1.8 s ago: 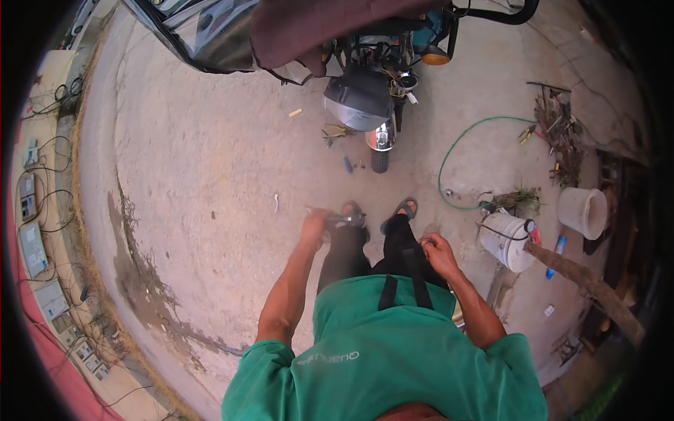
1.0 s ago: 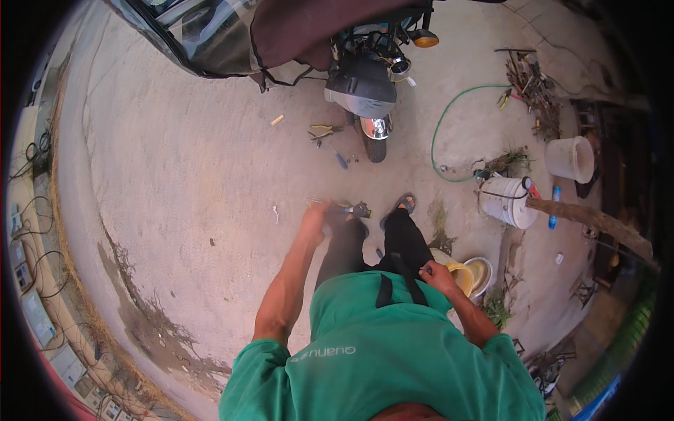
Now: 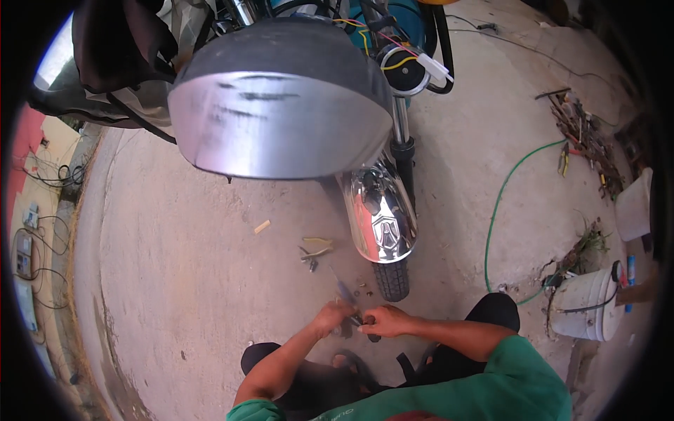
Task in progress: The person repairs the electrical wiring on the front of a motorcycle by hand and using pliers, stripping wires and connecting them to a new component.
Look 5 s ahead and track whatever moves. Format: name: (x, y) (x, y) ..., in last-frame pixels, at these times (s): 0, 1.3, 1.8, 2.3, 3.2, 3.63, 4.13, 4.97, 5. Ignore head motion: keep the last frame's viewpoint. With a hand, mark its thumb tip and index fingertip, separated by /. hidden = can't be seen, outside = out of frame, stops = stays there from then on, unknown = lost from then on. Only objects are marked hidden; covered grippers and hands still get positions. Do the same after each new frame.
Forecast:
black ignition switch with colored wires: (357, 320) (346, 298) (327, 280) (343, 301) (348, 307) (351, 293) (359, 305) stops
roll of black electrical tape: (343, 328) (330, 302) (308, 290) (321, 311) (334, 313) (339, 313) hidden hidden hidden
red connector with short wires: hidden hidden hidden (333, 264) (378, 308) (372, 306) (365, 302) stops
left hand: (351, 309)/(353, 312) (331, 279)/(337, 282) (306, 263)/(313, 264) (331, 288)/(333, 290) (343, 295)/(347, 294) (346, 300)/(347, 296) (355, 303)/(355, 299) stops
right hand: (362, 332)/(368, 324) (359, 321)/(359, 326) (360, 330)/(359, 324) (362, 305)/(353, 303) (371, 299)/(352, 297) (369, 301)/(356, 298) (368, 307)/(359, 296) (367, 304)/(368, 303) (367, 304)/(369, 304)

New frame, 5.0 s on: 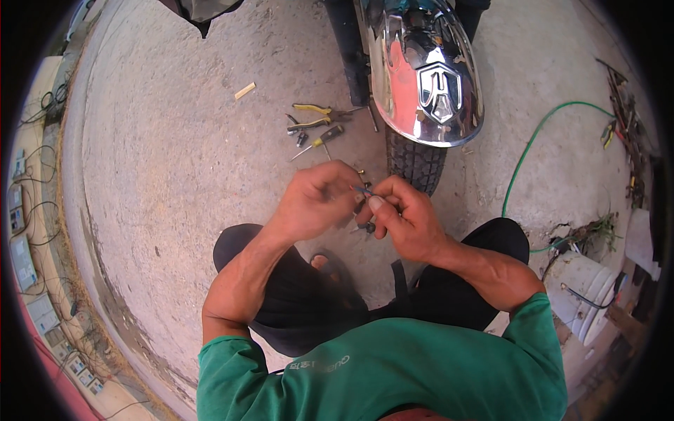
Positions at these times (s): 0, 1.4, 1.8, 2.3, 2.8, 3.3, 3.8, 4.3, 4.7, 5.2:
black ignition switch with colored wires: (361, 202) (368, 206) (364, 205) (366, 211) (368, 209) (370, 212) (367, 205) (367, 198) (377, 220) (500, 163)
roll of black electrical tape: hidden (345, 223) (342, 219) (349, 222) (355, 225) (349, 221) (346, 217) (341, 209) (343, 227) (457, 135)
red connector with short wires: (368, 193) (381, 187) (381, 187) (376, 197) (375, 195) (365, 199) (374, 197) (385, 191) (386, 219) (519, 132)
left hand: (355, 198)/(356, 190) (360, 199)/(362, 196) (355, 190)/(357, 189) (363, 200)/(364, 195) (365, 198)/(362, 197) (355, 196)/(353, 193) (358, 197)/(358, 192) (354, 182)/(351, 185) (356, 198)/(347, 206) (478, 124)/(472, 127)
right hand: (372, 204)/(373, 203) (391, 195)/(383, 190) (392, 198)/(382, 190) (382, 208)/(380, 201) (381, 209)/(378, 205) (381, 202)/(374, 193) (389, 204)/(382, 196) (405, 212)/(395, 179) (401, 228)/(395, 208) (529, 142)/(535, 128)

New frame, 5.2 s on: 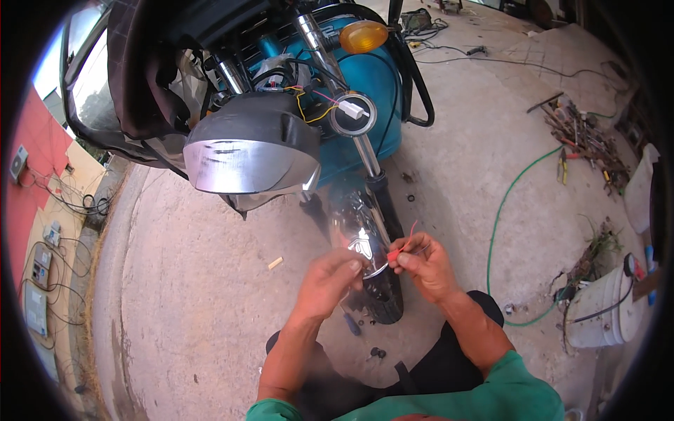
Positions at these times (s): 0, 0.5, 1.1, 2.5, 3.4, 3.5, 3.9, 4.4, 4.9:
black ignition switch with colored wires: (383, 274) (412, 161) (402, 149) (405, 165) (404, 169) (407, 171) (407, 173) (400, 170) (402, 194)
roll of black electrical tape: (355, 270) (384, 168) (381, 153) (375, 164) (376, 168) (378, 169) (376, 171) (380, 169) (375, 194)
red connector with short wires: (394, 255) (392, 121) (369, 104) (372, 122) (370, 125) (370, 126) (373, 125) (375, 128) (371, 133)
white connector on wire harness: (352, 109) (351, 108) (355, 103) (362, 119) stops
left hand: (356, 263)/(364, 264) (330, 111)/(357, 99) (338, 102)/(359, 100) (352, 112)/(359, 113) (356, 113)/(366, 122) (355, 113)/(367, 121) (358, 113)/(367, 123) (360, 113)/(370, 119) (353, 133)/(371, 145)
right hand: (401, 257)/(405, 247) (402, 130)/(401, 110) (383, 109)/(384, 104) (385, 128)/(379, 112) (389, 125)/(382, 122) (390, 124)/(383, 123) (383, 126)/(377, 116) (379, 131)/(377, 119) (381, 159)/(380, 128)

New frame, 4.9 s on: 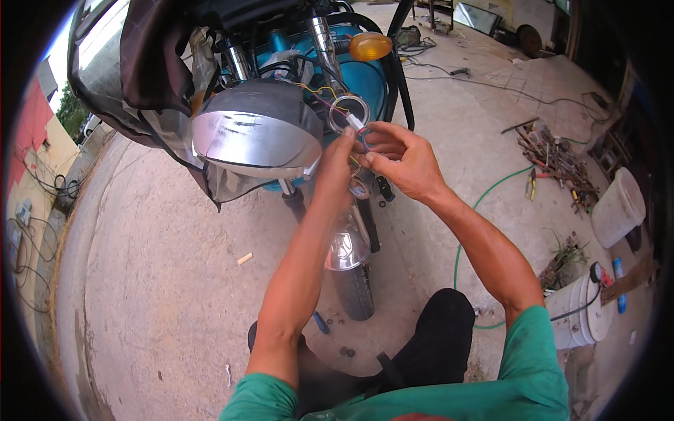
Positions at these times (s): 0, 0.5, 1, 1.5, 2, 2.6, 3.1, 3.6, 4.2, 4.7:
black ignition switch with colored wires: (384, 189) (372, 242) (348, 312) (106, 81) hidden hidden hidden hidden hidden hidden
roll of black electrical tape: (359, 188) (348, 246) (334, 316) (76, 109) outside hidden hidden hidden hidden hidden
red connector with short wires: (363, 132) (342, 140) (346, 151) (364, 152) (349, 169) hidden hidden hidden hidden hidden
white connector on wire harness: (355, 122) (339, 131) (341, 139) (354, 138) (338, 151) hidden hidden hidden hidden hidden
maroon vinyl cover: (156, 58) (156, 58) (156, 58) (156, 58) outside outside stops
left hand: (346, 131)/(360, 143) (348, 199)/(355, 209) (349, 270)/(354, 281) (129, 48)/(163, 56) outside outside (340, 235)/(332, 241) (331, 220)/(328, 231) (366, 165)/(369, 188) (377, 158)/(382, 184)
right hand: (371, 155)/(372, 128) (369, 155)/(368, 144) (340, 156)/(345, 160) (362, 168)/(370, 175) (351, 186)/(351, 195) (355, 150)/(352, 163) (356, 134)/(346, 145) (366, 131)/(352, 143) (367, 96)/(359, 122) (377, 91)/(366, 114)

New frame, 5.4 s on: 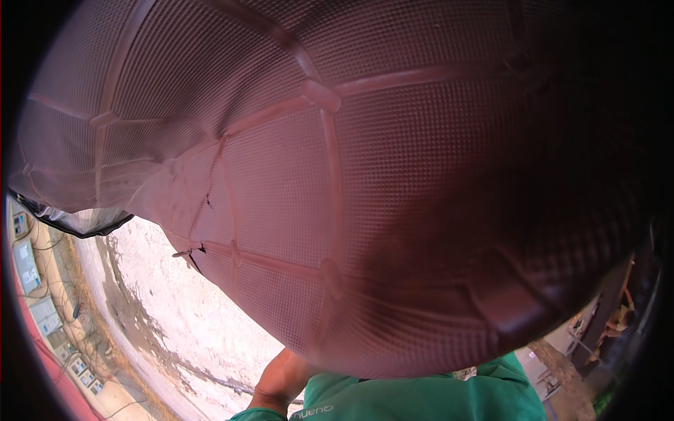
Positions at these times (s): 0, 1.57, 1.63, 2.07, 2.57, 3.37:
white connector on wire harness: hidden hidden hidden hidden (360, 256) (351, 245)
maroon vinyl cover: (337, 179) (337, 179) (337, 179) (337, 179) (337, 179) outside
left hand: (366, 270)/(368, 274) (365, 270)/(367, 276) (364, 272)/(365, 276) (363, 276)/(364, 280) (350, 301)/(349, 289) (185, 136)/(168, 106)
right hand: (380, 271)/(375, 255) (382, 274)/(377, 265) (382, 274)/(379, 266) (385, 275)/(383, 269) (386, 277)/(381, 275) (381, 259)/(378, 254)

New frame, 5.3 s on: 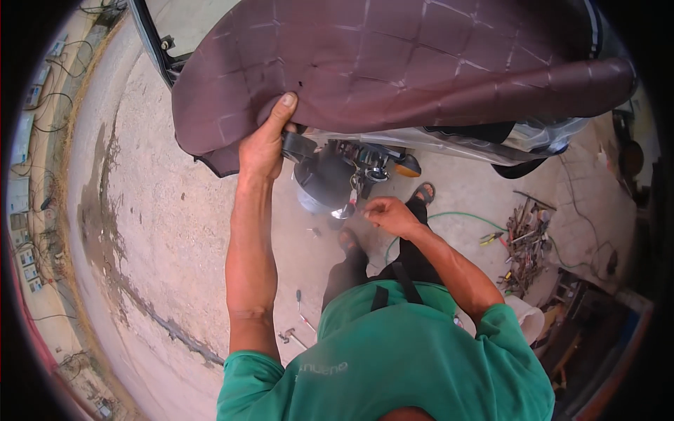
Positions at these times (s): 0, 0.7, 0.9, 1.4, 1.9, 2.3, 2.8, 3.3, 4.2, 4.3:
black ignition switch with colored wires: hidden hidden (355, 246) (364, 252) (376, 251) (376, 245) (380, 245) (389, 243) (423, 253) (425, 252)
roll of black electrical tape: (298, 147) (335, 263) (338, 264) (346, 265) (346, 268) (359, 265) (364, 265) hidden hidden hidden
maroon vinyl cover: (390, 68) (402, 123) stops
left hand: (289, 97)/(288, 97) (337, 243)/(343, 235) (340, 241)/(345, 229) (350, 241)/(355, 234) (351, 240)/(355, 235) (369, 243)/(367, 242) (372, 244)/(373, 239) (373, 245)/(370, 243) (362, 192)/(363, 192) (362, 192)/(363, 193)
right hand: (367, 215)/(364, 212) (370, 223)/(366, 220) (371, 220)/(368, 210) (364, 259)/(362, 255) (375, 255)/(375, 251) (373, 251)/(376, 248) (378, 246)/(379, 242) (383, 242)/(382, 244) (422, 238)/(420, 237) (424, 238)/(423, 236)

